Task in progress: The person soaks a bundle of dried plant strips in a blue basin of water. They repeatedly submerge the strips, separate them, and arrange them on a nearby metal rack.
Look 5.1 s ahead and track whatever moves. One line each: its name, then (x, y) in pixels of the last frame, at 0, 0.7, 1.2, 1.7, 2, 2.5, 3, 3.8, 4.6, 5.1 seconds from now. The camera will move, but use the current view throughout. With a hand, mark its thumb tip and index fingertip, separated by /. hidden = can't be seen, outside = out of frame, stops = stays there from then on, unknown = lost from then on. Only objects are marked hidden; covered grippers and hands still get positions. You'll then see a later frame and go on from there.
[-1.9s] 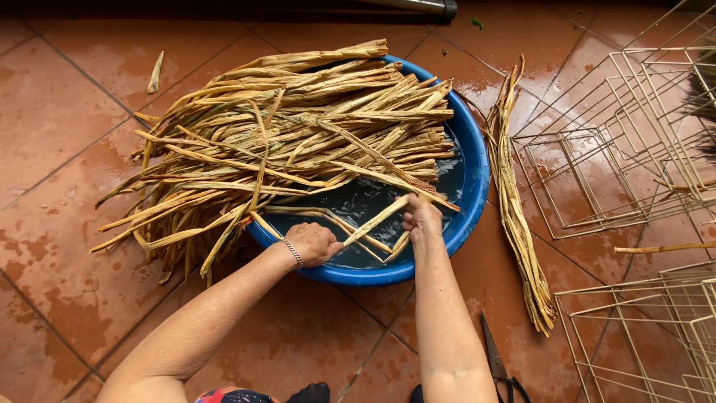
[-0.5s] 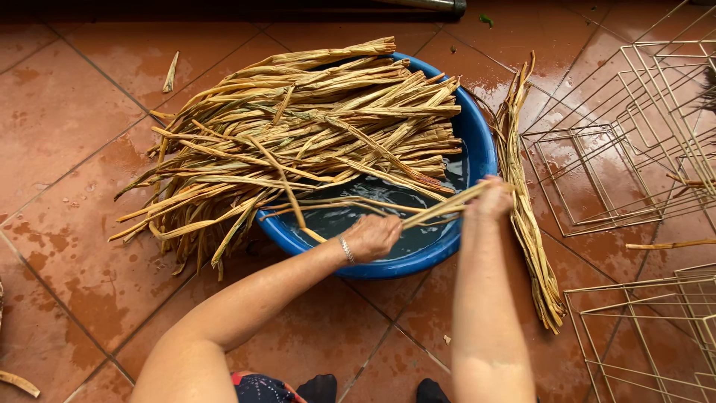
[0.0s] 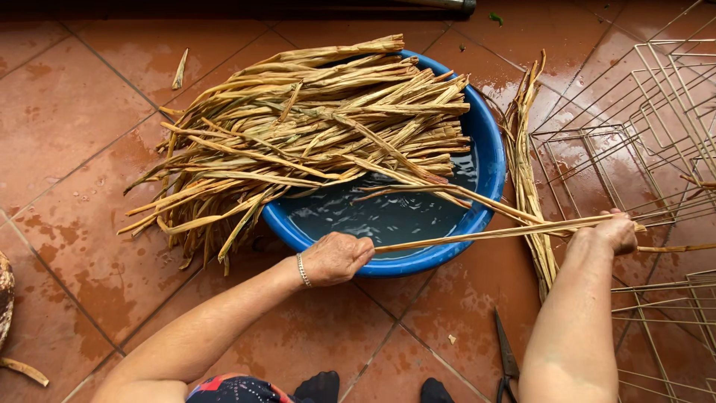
small bunch of dried plant strips: (487, 234) (379, 246) (387, 232) (391, 234) (393, 235) (430, 227) (470, 227) (366, 271) (376, 263) (378, 277)
left hand: (370, 251)/(360, 252) (351, 209)/(350, 207) (360, 213)/(355, 212) (403, 191)/(404, 193) (409, 191)/(408, 203) (401, 240)/(390, 242) (347, 241)/(335, 243) (373, 155)/(396, 132) (382, 231)/(376, 229) (417, 197)/(410, 204)
right hand: (624, 219)/(621, 213) (405, 199)/(407, 197) (435, 189)/(433, 197) (410, 191)/(416, 189) (417, 183)/(410, 183) (488, 189)/(493, 190) (592, 203)/(593, 202) (393, 201)/(394, 204) (444, 180)/(442, 176) (425, 187)/(424, 190)

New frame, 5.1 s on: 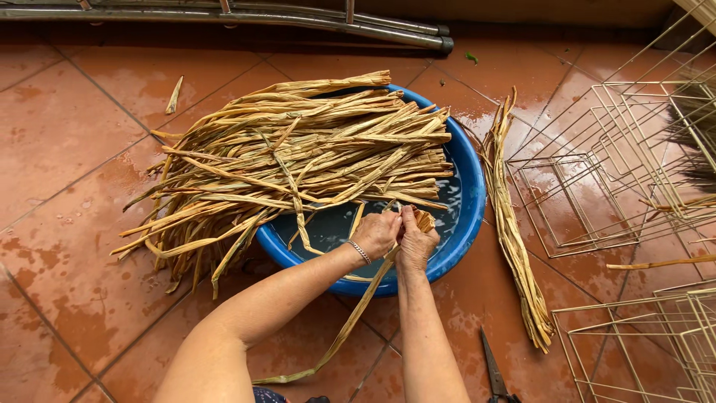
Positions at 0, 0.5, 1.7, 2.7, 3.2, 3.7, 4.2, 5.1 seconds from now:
small bunch of dried plant strips: (367, 297) (403, 267) (342, 184) (292, 270) (302, 268) (294, 269) (288, 273) (279, 268)
left hand: (401, 218)/(395, 224) (370, 269)/(358, 271) (266, 183)/(275, 126) (330, 239)/(313, 227) (319, 244)/(321, 237) (309, 216)/(308, 220) (365, 221)/(359, 225) (344, 261)/(335, 262)
right hand: (408, 208)/(407, 211) (496, 204)/(489, 207) (449, 80)/(427, 87) (389, 222)/(388, 226) (378, 219)/(374, 216) (379, 216)/(380, 219) (375, 209)/(378, 214) (395, 215)/(395, 216)

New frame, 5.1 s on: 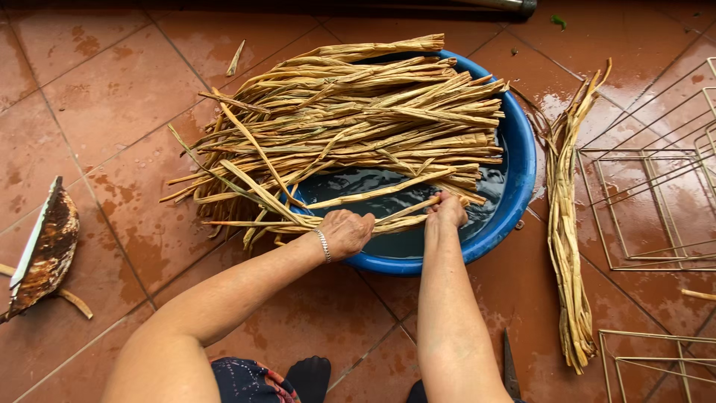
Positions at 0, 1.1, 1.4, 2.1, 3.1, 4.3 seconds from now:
small bunch of dried plant strips: (313, 226) (322, 215) (328, 227) (318, 231) (318, 232) (323, 235)
left hand: (370, 229)/(362, 228) (195, 205)/(197, 201) (369, 202)/(367, 191) (404, 203)/(399, 207) (421, 201)/(417, 215) (275, 248)/(270, 248)
right hand: (443, 191)/(443, 192) (455, 197)/(455, 198) (430, 196)/(430, 196) (410, 194)/(415, 195) (426, 189)/(426, 192) (460, 196)/(469, 193)

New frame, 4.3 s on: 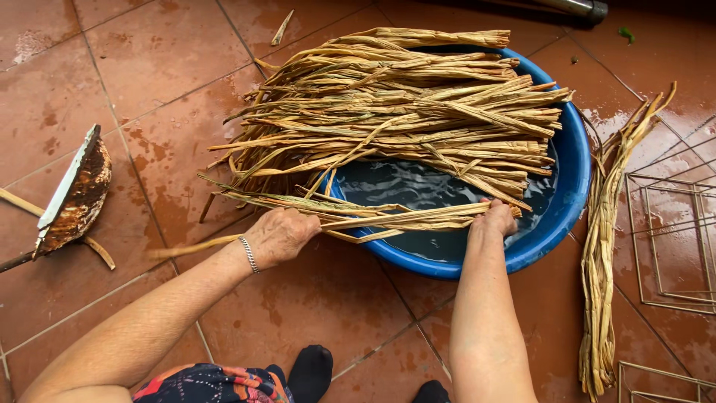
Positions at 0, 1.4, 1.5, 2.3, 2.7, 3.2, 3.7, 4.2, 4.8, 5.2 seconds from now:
small bunch of dried plant strips: (352, 218) (422, 200) (418, 206) (454, 201) (531, 166) (545, 233) (625, 234) (616, 242) (606, 255) (609, 234)
thick handful of dried plant strips: hidden hidden hidden hidden hidden hidden hidden (425, 119) (395, 141) (389, 160)
left hand: (309, 226)/(303, 225) (399, 204)/(392, 189) (397, 210)/(395, 202) (476, 199)/(485, 166) (444, 204)/(439, 193) (429, 192)/(424, 191) (631, 154)/(640, 156) (419, 210)/(429, 196) (403, 162)/(428, 128) (390, 184)/(416, 158)
right hand: (496, 200)/(504, 197) (527, 137)/(523, 146) (458, 162)/(460, 171) (492, 76)/(482, 102) outside outside outside/(695, 336) (659, 359)/(661, 368) (646, 386)/(668, 398) (470, 235)/(472, 207)

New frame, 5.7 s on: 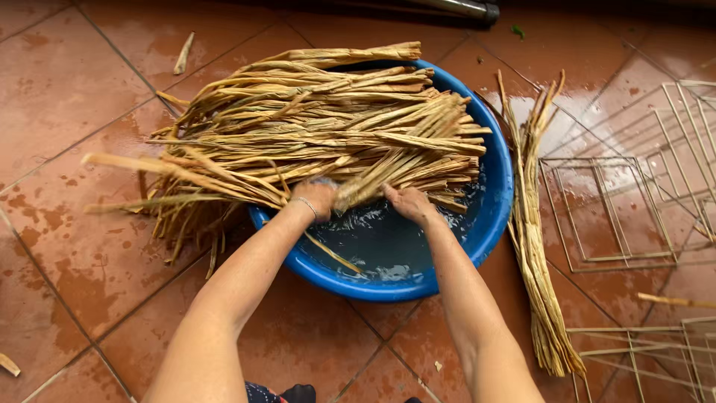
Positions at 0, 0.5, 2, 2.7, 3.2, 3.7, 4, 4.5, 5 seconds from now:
thick handful of dried plant strips: (324, 190) (326, 199) (316, 204) stops
thin bunch of dried plant strips: hidden hidden (335, 222) (371, 219) (327, 234) (346, 238) (369, 245) (367, 250) (325, 233)
left hand: (321, 211)/(325, 194) (315, 204)/(330, 191) (357, 221)/(367, 204) (368, 230)/(359, 225) (397, 198)/(393, 213) (399, 224)/(391, 227) (410, 242)/(397, 243) (333, 273)/(326, 274) (218, 231)/(201, 234)
right hand: (381, 183)/(391, 195) (435, 170)/(439, 169) (398, 232)/(391, 234) (426, 177)/(420, 179) (401, 190)/(391, 189) (429, 180)/(426, 178) (473, 175)/(472, 171) (506, 179)/(501, 178) (469, 187)/(456, 190)

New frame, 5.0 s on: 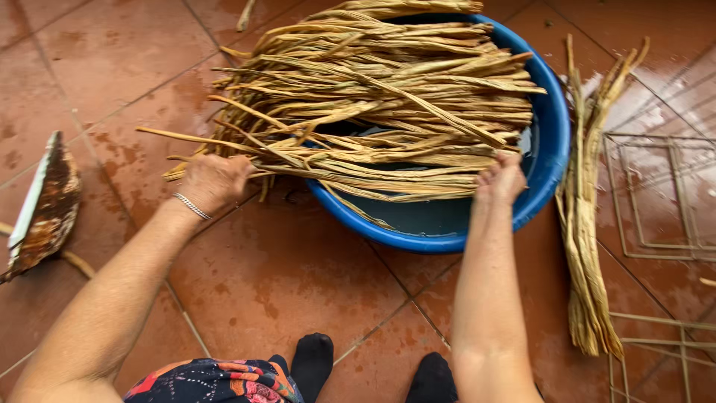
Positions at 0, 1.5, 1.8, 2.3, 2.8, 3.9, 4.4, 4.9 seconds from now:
thin bunch of dried plant strips: (358, 185) (365, 200) (364, 200) (380, 214) (409, 193) (385, 212) (398, 203) (413, 186)
left hand: (259, 170)/(244, 171) (459, 166)/(450, 170) (456, 159)/(449, 166) (449, 196)/(435, 203) (398, 197)/(396, 199) (407, 172)/(402, 174) (446, 159)/(435, 168) (402, 201)/(395, 199)
right hand: (512, 156)/(497, 158) (474, 157)/(465, 153) (466, 158)/(453, 156) (483, 169)/(479, 171) (575, 160)/(568, 158) (493, 149)/(484, 150) (485, 141)/(475, 146) (557, 164)/(546, 163)

